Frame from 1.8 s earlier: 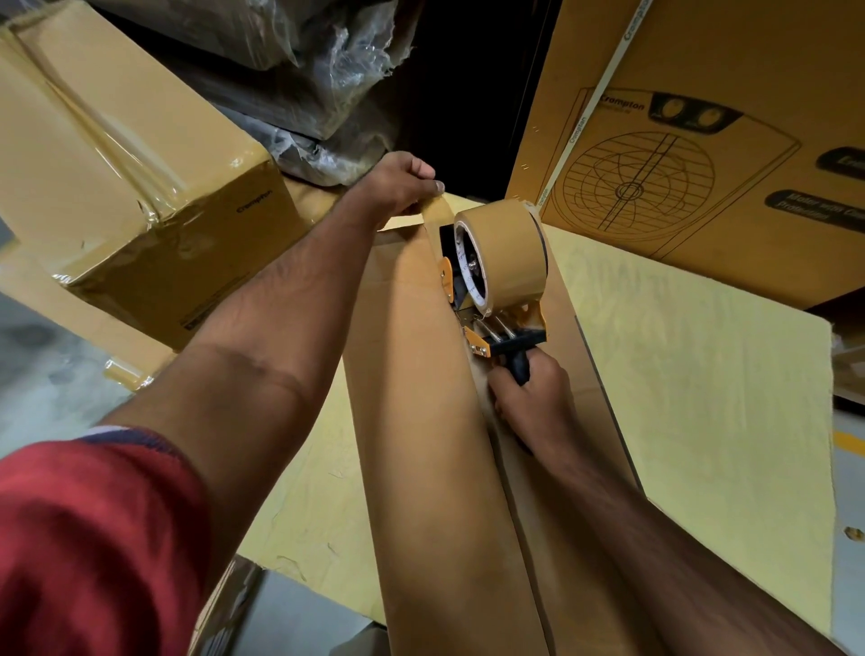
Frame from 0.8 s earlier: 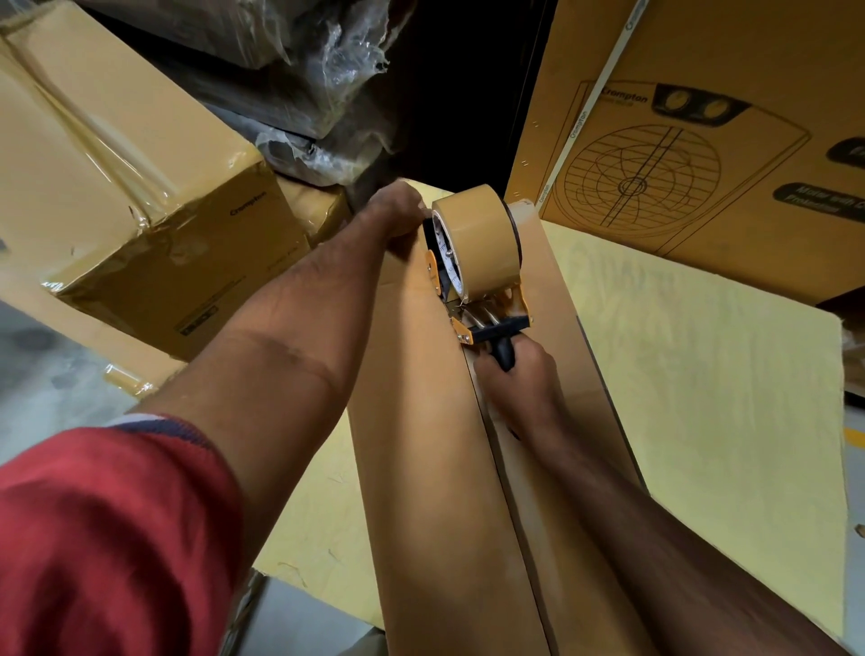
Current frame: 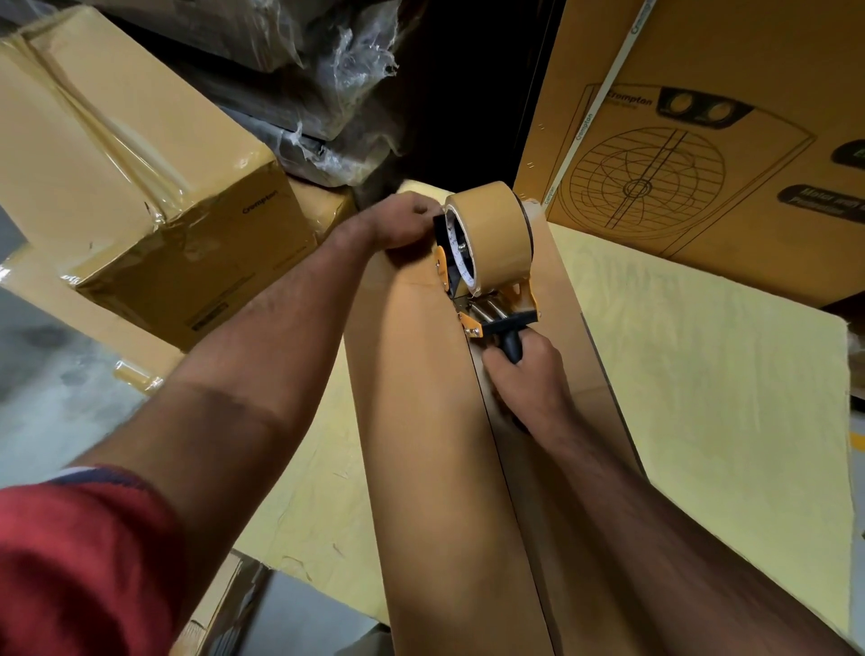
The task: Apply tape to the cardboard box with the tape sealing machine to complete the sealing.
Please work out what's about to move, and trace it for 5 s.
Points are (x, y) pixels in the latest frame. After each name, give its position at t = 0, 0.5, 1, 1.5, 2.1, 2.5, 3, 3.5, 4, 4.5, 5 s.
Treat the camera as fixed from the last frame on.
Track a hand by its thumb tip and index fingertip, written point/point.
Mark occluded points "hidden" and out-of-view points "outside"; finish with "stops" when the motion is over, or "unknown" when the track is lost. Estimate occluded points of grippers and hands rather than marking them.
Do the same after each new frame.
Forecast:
orange tape dispenser with brown tape roll: (488, 275) (480, 277) (495, 309) (496, 336) (507, 333) (518, 392) (505, 398) (528, 472) (536, 491) (557, 557) (563, 597)
left hand: (434, 220)/(430, 237) (428, 232)/(423, 242) (445, 227)/(435, 231) (447, 257)/(426, 214) (453, 266)/(426, 222) (462, 269)/(424, 215) (453, 336)/(432, 261) (474, 338)/(432, 270) (477, 408)/(459, 339) (482, 415)/(456, 344) (495, 492)/(475, 415)
right hand: (485, 345)/(499, 360) (474, 352)/(481, 363) (490, 382)/(499, 395) (497, 410)/(511, 428) (503, 417)/(509, 433) (511, 475)/(520, 489) (508, 479)/(520, 498) (529, 554)/(540, 569) (546, 581)/(557, 595) (558, 655)/outside outside

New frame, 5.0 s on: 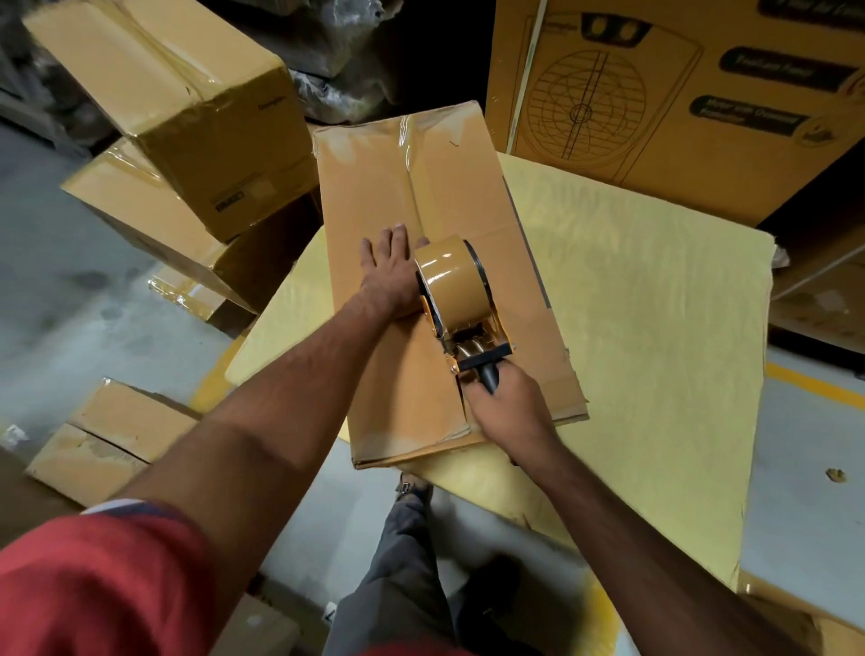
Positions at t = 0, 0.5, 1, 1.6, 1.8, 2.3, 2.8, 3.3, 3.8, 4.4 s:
orange tape dispenser with brown tape roll: (462, 314) (475, 376) (473, 366) (505, 424) (503, 425) (500, 427) (527, 497) (529, 550) (518, 526) (518, 520)
left hand: (433, 292)/(421, 235) (437, 300)/(421, 244) (442, 344)/(436, 277) (459, 350)/(439, 282) (459, 410)/(455, 319) (456, 406)/(460, 340) (471, 416)/(475, 343) (480, 421)/(471, 344) (472, 434)/(490, 409) (480, 456)/(480, 416)
right hand: (469, 382)/(481, 391) (484, 460)/(498, 473) (480, 446)/(490, 455) (507, 522)/(522, 540) (507, 527)/(520, 547) (503, 528)/(517, 549) (534, 609)/(552, 643) (532, 649)/(535, 651) (525, 613)/(542, 640) (518, 597)/(528, 616)

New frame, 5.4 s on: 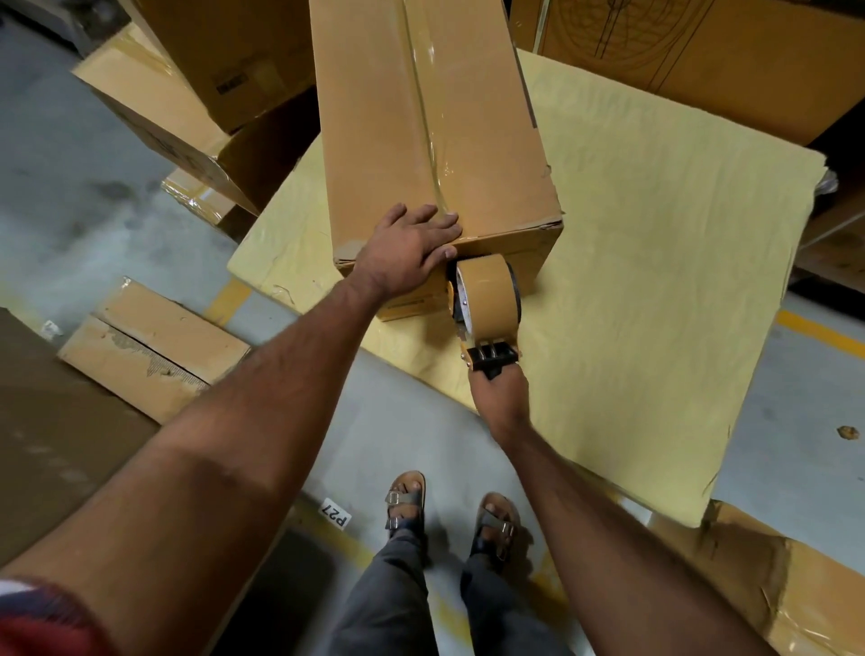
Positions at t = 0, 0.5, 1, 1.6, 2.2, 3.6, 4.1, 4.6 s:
orange tape dispenser with brown tape roll: (487, 318) (465, 333) (619, 348) (643, 358) stops
left hand: (449, 246)/(458, 223) (445, 252)/(458, 225) (543, 399)/(555, 360) (500, 285)/(488, 244) (436, 258)/(420, 194) (407, 11)/outside outside (410, 48)/(408, 24)
right hand: (472, 365)/(477, 362) (437, 379)/(439, 387) (591, 414)/(603, 402) (559, 322)/(574, 292) (484, 276)/(466, 221) outside outside (416, 47)/(428, 40)

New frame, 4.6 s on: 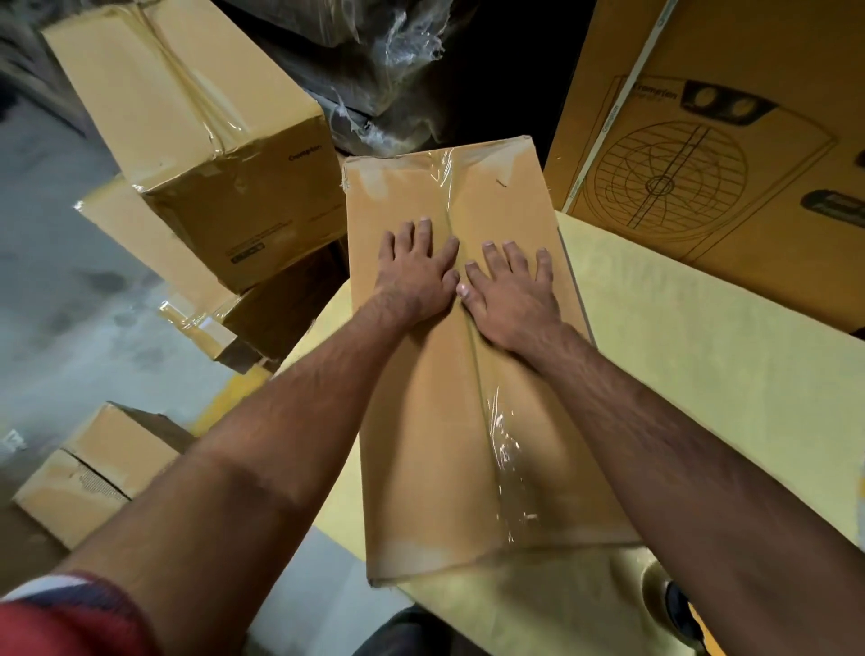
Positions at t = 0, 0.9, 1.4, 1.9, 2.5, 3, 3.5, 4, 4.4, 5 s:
orange tape dispenser with brown tape roll: (683, 611) (683, 611) (683, 611) (683, 611) (683, 611) (713, 616) (744, 567) outside (831, 308) (857, 258)
long brown cardboard box: (480, 352) (481, 356) (483, 355) (440, 354) (435, 339) (420, 338) stops
left hand: (454, 270)/(449, 237) (454, 532)/(435, 488) (548, 585)/(489, 524) (617, 588)/(628, 486) (680, 538)/(687, 457) outside/(695, 640) outside/(664, 626) outside (770, 275)/(845, 356) (757, 312)/(754, 313)
right hand: (464, 283)/(472, 260) (524, 588)/(536, 530) (600, 520)/(633, 473) (644, 513)/(695, 456) (734, 488)/(747, 465) outside outside outside (817, 439)/(810, 454) (795, 383)/(782, 391)

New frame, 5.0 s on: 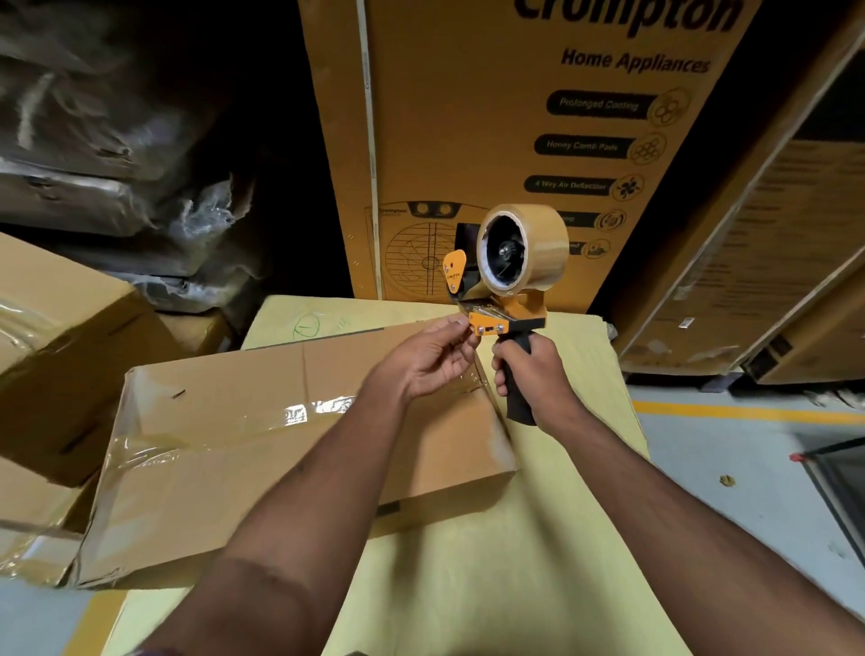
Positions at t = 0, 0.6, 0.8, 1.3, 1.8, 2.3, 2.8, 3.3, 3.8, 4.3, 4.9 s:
orange tape dispenser with brown tape roll: (506, 277) (482, 285) (485, 288) (499, 295) (503, 317) (515, 352) (516, 394) (514, 392) (512, 389) (503, 359) (501, 364)
left hand: (468, 322)/(467, 323) (414, 306)/(428, 350) (415, 316)/(450, 359) (479, 348)/(475, 355) (457, 334)/(464, 344) (463, 297)/(457, 307) (456, 288)/(440, 318) (452, 338)/(443, 332) (446, 320)/(443, 314) (452, 294)/(446, 297) (449, 290)/(447, 296)
right hand: (497, 352)/(492, 359) (492, 360)/(492, 365) (498, 359)/(498, 362) (510, 368)/(518, 374) (512, 384)/(516, 392) (521, 421)/(532, 430) (516, 452)/(525, 464) (515, 451)/(526, 470) (515, 449)/(525, 465) (503, 421)/(510, 438) (506, 425)/(509, 437)

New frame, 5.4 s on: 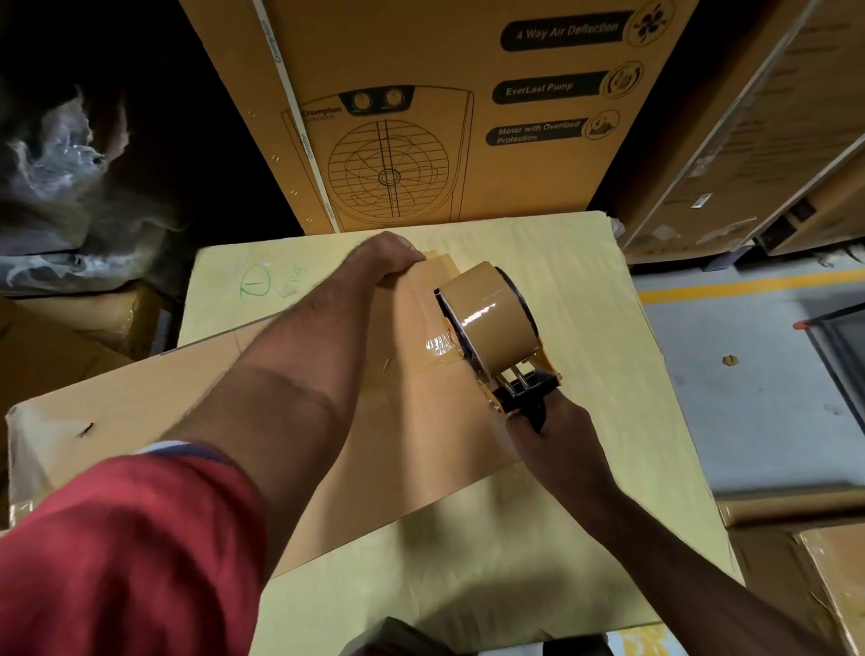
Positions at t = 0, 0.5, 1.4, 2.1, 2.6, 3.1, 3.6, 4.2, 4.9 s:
orange tape dispenser with brown tape roll: (495, 341) (495, 341) (539, 430) (591, 502) (586, 493) (599, 512) (596, 542) (543, 489) (569, 495)
left hand: (425, 257)/(421, 268) (417, 240)/(413, 256) (446, 273)/(400, 262) (500, 380)/(443, 328) (469, 358)/(434, 316) (514, 493)/(510, 430) (507, 462)/(514, 411) (507, 458)/(514, 408) (497, 453)/(513, 401)
right hand: (510, 414)/(511, 407) (506, 412)/(508, 409) (557, 518)/(561, 525) (600, 599)/(609, 611) (596, 590)/(607, 603) (610, 607)/(627, 615) (609, 627)/(618, 632) (545, 562)/(549, 565) (570, 561)/(578, 570)

